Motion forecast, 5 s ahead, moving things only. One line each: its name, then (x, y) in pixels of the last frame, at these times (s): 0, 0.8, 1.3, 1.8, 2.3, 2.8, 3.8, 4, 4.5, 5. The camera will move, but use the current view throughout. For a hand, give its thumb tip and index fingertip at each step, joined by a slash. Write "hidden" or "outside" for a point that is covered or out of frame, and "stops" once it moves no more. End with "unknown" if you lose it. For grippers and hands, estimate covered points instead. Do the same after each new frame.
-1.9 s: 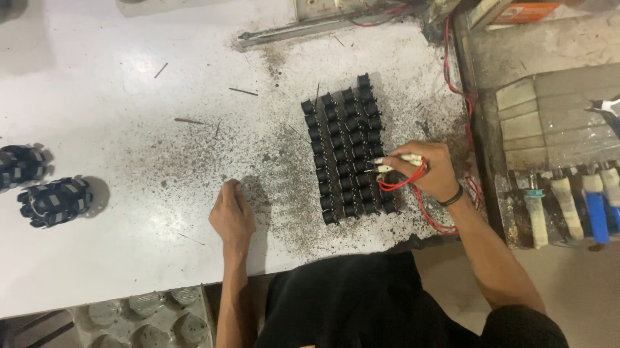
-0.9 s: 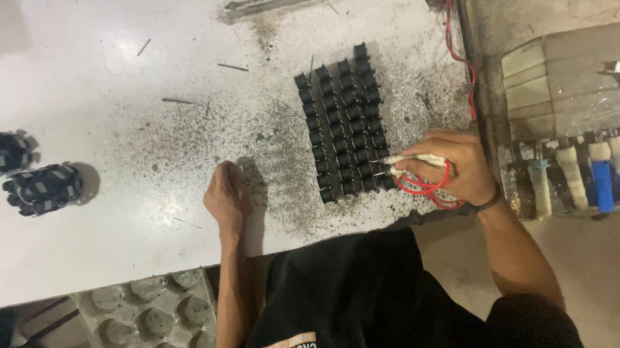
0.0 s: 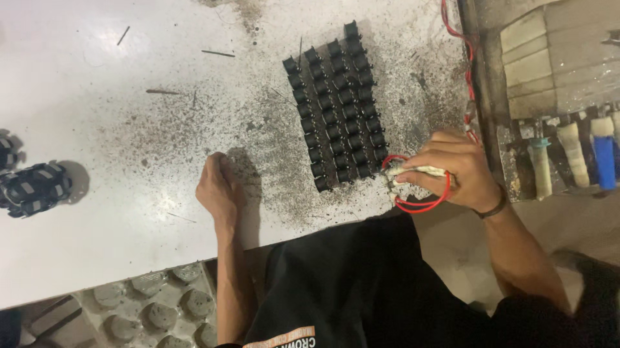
white test probes with red leads: (415, 172) (407, 172) (506, 183) (453, 172) (410, 163) (403, 162) (390, 156) (382, 154) (387, 145) (376, 140)
right hand: (404, 178)/(409, 166) (397, 178)/(403, 166) (489, 191)/(490, 175) (528, 188)/(534, 167) (406, 175)/(411, 161) (397, 171)/(401, 158) (383, 163)/(386, 150) (373, 159)/(377, 147) (378, 152)/(382, 140) (370, 146)/(374, 133)

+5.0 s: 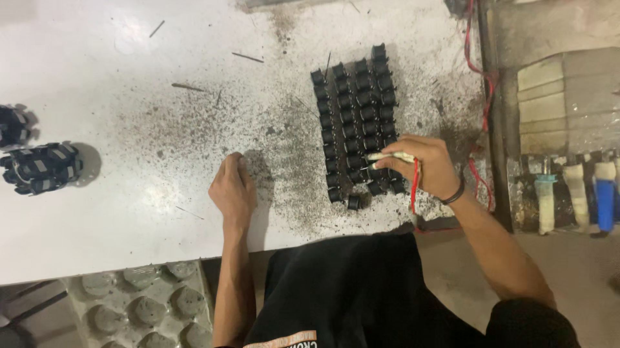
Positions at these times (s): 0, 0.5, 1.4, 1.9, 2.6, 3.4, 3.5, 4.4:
white test probes with red leads: (389, 159) (391, 140) (385, 110) (381, 92) (383, 59) (355, 68) (354, 68) (357, 85)
right hand: (383, 163)/(388, 151) (381, 143)/(387, 133) (373, 113)/(379, 103) (369, 96)/(376, 87) (370, 66)/(375, 60) (342, 69)/(346, 65) (341, 71)/(346, 67) (346, 86)/(351, 79)

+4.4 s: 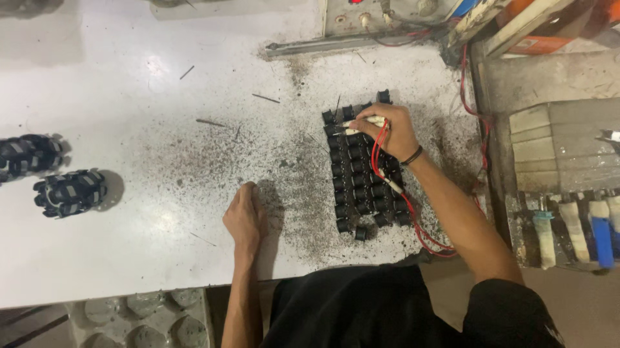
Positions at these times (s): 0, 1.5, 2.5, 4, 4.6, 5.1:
white test probes with red leads: (363, 124) (369, 170) (374, 201) (374, 229) (374, 226) hidden
right hand: (353, 125)/(358, 119) (360, 170)/(365, 163) (368, 205)/(373, 195) (368, 235)/(371, 223) (367, 233)/(372, 222) (514, 121)/(516, 118)

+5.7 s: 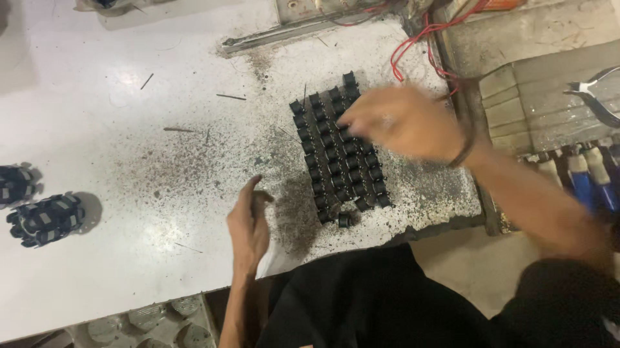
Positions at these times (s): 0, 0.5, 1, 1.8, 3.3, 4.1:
clear plastic tray with round cups: (150, 327) (150, 327) (150, 327) (150, 327) (140, 332) outside
left hand: (257, 200)/(260, 180) (197, 297)/(193, 299) (201, 277)/(214, 271) (200, 288)/(206, 275) (212, 295)/(192, 282) (162, 304)/(171, 302)
right hand: (361, 129)/(353, 121) (248, 166)/(255, 171) (232, 159)/(239, 154) (310, 134)/(293, 147) (308, 139)/(291, 142) (312, 136)/(297, 135)

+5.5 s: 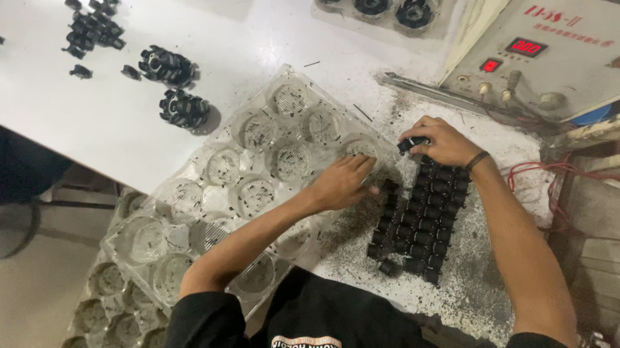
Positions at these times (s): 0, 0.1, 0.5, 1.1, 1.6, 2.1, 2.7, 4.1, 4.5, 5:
clear plastic tray with round cups: (247, 198) (251, 188) (260, 187) (275, 157) stops
bunch of black coils: (413, 144) (419, 140) (365, 105) stops
bunch of black coils: (388, 201) (388, 201) (388, 201) (354, 157) (340, 144) stops
bunch of black coils: (378, 238) (378, 238) (378, 238) (374, 236) (372, 235) (315, 140) hidden (309, 123) stops
bunch of black coils: (424, 174) (424, 174) (424, 174) (424, 174) (420, 179) (385, 121) (332, 81) stops
bunch of black coils: (412, 208) (412, 208) (412, 208) (412, 208) (412, 208) (412, 208) (412, 219) (299, 60) stops
bunch of black coils: (401, 242) (401, 242) (401, 242) (401, 242) (401, 242) (401, 242) (401, 242) (377, 203) (280, 96) (281, 96)
bunch of black coils: (442, 176) (442, 176) (442, 176) (442, 176) (442, 176) (442, 176) (442, 176) (428, 165) (311, 181) (311, 181)
bunch of black coils: (428, 220) (428, 220) (428, 220) (428, 220) (428, 220) (428, 220) (428, 220) (428, 220) (428, 220) (416, 202)
left hand: (380, 191)/(376, 157) (343, 168)/(347, 145) (316, 145)/(316, 125) (365, 277)/(388, 238) (370, 251)/(376, 213) (334, 155)/(321, 134) (337, 126)/(322, 104) (375, 217)/(383, 212) (291, 103)/(277, 87) (307, 103)/(287, 93)
right hand: (410, 156)/(401, 140) (414, 154)/(407, 137) (401, 191)/(374, 191) (356, 170)/(343, 162) (435, 181)/(406, 184) (396, 127)/(376, 127) (422, 234)/(401, 230) (430, 177)/(419, 162) (350, 188)/(327, 195) (421, 215)/(404, 203)

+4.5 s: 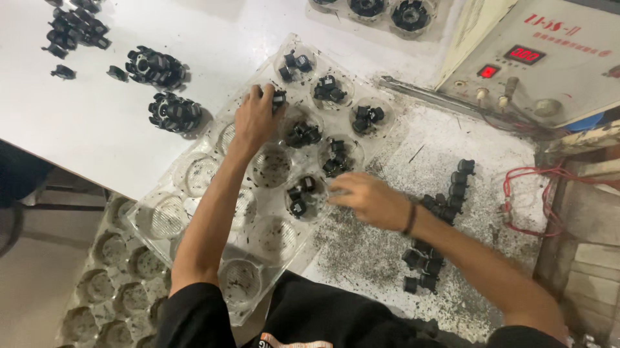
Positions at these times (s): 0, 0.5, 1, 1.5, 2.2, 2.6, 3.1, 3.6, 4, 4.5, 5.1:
clear plastic tray with round cups: (268, 168) (268, 168) (268, 168) (268, 168) (268, 168) (268, 168) (268, 168) (268, 168) (266, 169) (277, 165) (278, 161)
bunch of black coils: (429, 208) (414, 207) (286, 159) stops
bunch of black coils: (461, 179) (461, 179) (428, 168) (406, 160) (245, 136) stops
bunch of black coils: (448, 215) (448, 215) (448, 215) (448, 215) (445, 221) (411, 192) (254, 203) stops
bunch of black coils: (413, 266) (413, 266) (413, 266) (422, 267) (434, 269) (438, 254) (366, 234) (215, 165) (214, 178) stops
bunch of black coils: (431, 271) (431, 271) (431, 271) (431, 271) (431, 271) (431, 271) (431, 271) (433, 247) (303, 236) (296, 227) (296, 227)
left hand: (285, 105)/(271, 89) (302, 105)/(281, 95) (304, 99)/(285, 88) (424, 296)/(441, 245) (431, 295)/(440, 264) (434, 278)/(438, 253) (367, 256)/(367, 244) (229, 170)/(220, 166) (193, 223)/(164, 217) (237, 270)/(220, 245) (217, 274)/(198, 237)
right hand: (347, 192)/(324, 200) (417, 219)/(401, 206) (411, 170)/(392, 166) (418, 171)/(402, 157) (468, 218)/(428, 216) (419, 204)/(402, 196) (368, 201)/(349, 193) (416, 255)/(427, 248) (300, 254)/(314, 240) (286, 296)/(272, 279) (396, 92)/(415, 84)

